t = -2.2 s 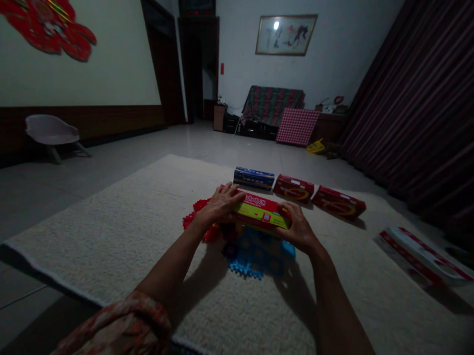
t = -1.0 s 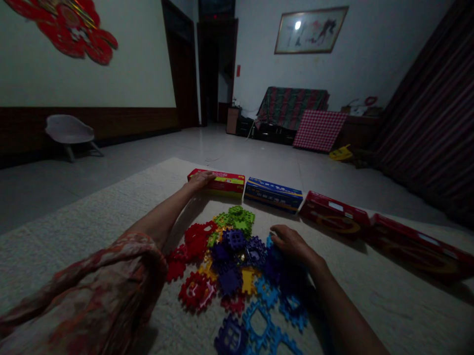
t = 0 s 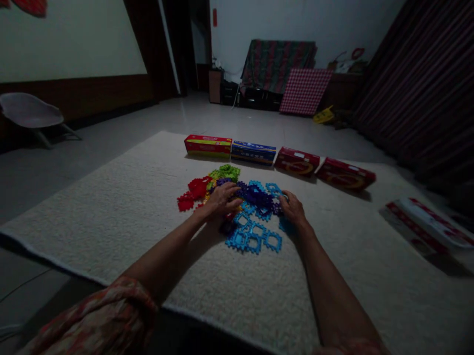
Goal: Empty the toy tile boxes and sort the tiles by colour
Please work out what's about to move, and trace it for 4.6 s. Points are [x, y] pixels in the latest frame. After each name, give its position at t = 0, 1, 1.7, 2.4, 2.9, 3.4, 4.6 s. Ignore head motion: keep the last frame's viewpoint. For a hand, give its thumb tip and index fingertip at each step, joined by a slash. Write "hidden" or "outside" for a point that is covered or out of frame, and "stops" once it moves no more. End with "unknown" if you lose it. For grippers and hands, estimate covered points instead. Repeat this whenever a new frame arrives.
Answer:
pile of colourful toy tiles: [233, 205] [227, 198] [218, 198] [217, 200] [218, 199] [212, 196] [217, 202]
left hand: [238, 201]/[240, 189] [253, 220]/[254, 214] [243, 209]/[244, 200] [243, 207]/[244, 199] [268, 234]/[268, 216] [247, 230]/[249, 217] [239, 170]/[238, 164]
right hand: [280, 195]/[278, 191] [270, 206]/[272, 199] [270, 187]/[274, 182] [251, 174]/[251, 171] [285, 196]/[283, 193] [268, 197]/[265, 193] [241, 184]/[245, 177]

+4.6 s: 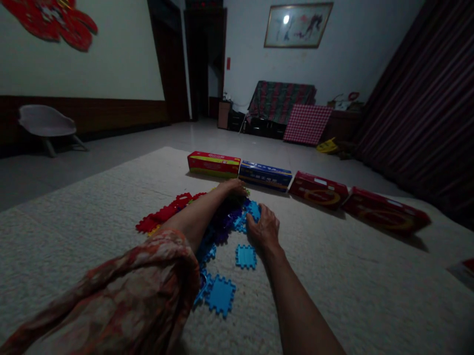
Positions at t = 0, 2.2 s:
pile of colourful toy tiles: [216, 232] [202, 235]
left hand: [248, 194]/[246, 187] [212, 197]/[211, 192]

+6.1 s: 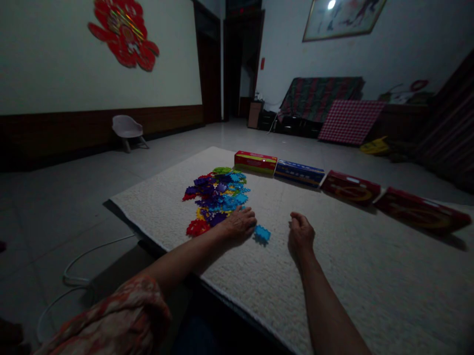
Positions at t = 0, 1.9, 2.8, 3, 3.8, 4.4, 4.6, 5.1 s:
pile of colourful toy tiles: [218, 199] [214, 193] [214, 189] [211, 191] [207, 192] [212, 197] stops
left hand: [255, 229]/[254, 226] [216, 216]/[219, 211] [210, 212]/[214, 208] [207, 197]/[209, 194] [246, 176]/[243, 177] [233, 176]/[231, 178] [230, 168]/[231, 168] unknown

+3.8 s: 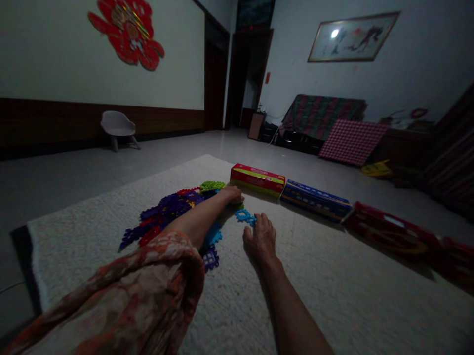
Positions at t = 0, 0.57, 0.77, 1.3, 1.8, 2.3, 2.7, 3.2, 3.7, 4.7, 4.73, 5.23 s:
pile of colourful toy tiles: [189, 217] [193, 227] [195, 227] [193, 227] [190, 226] [182, 217] [174, 224] [178, 220] [186, 223] [240, 259] [242, 259] [265, 281]
left hand: [243, 197]/[239, 197] [227, 196]/[224, 199] [224, 186]/[225, 185] unknown
right hand: [250, 227]/[254, 215] [233, 229]/[230, 213] [238, 222]/[235, 212] [238, 223]/[233, 216] unknown

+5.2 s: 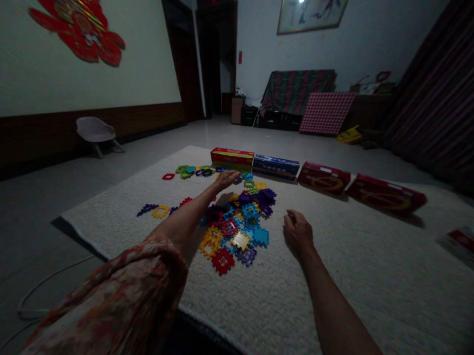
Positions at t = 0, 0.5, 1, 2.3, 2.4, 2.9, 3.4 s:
pile of colourful toy tiles: [237, 219] [231, 218] [235, 215] [256, 204] [260, 207] [260, 205] [264, 206]
yellow frame tiles: [211, 242] [211, 242] [211, 242] [211, 242] [211, 242] [212, 245] [247, 225]
left hand: [241, 173]/[240, 179] [160, 193]/[163, 194] [190, 202]/[193, 201] [240, 181]/[244, 184] [223, 184]/[227, 186] [218, 192]/[220, 189] [233, 190]/[237, 186]
right hand: [287, 216]/[285, 211] [258, 227]/[263, 216] [213, 262]/[222, 231] [264, 210]/[269, 199] [243, 227]/[244, 213] [212, 258]/[211, 234] [244, 224]/[242, 218]

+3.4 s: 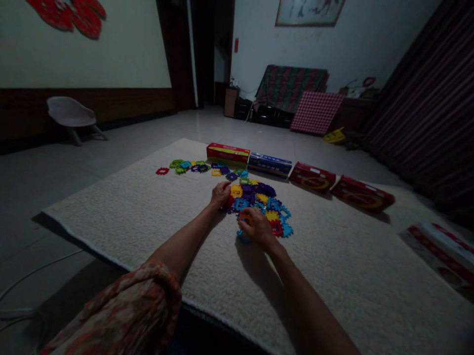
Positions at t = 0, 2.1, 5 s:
red square frame tile: [162, 172] [162, 172] [219, 172]
yellow frame tiles: [245, 223] [272, 227] [272, 227]
right hand: [241, 221]/[239, 215] [272, 195]/[272, 193] [276, 193]/[275, 192]

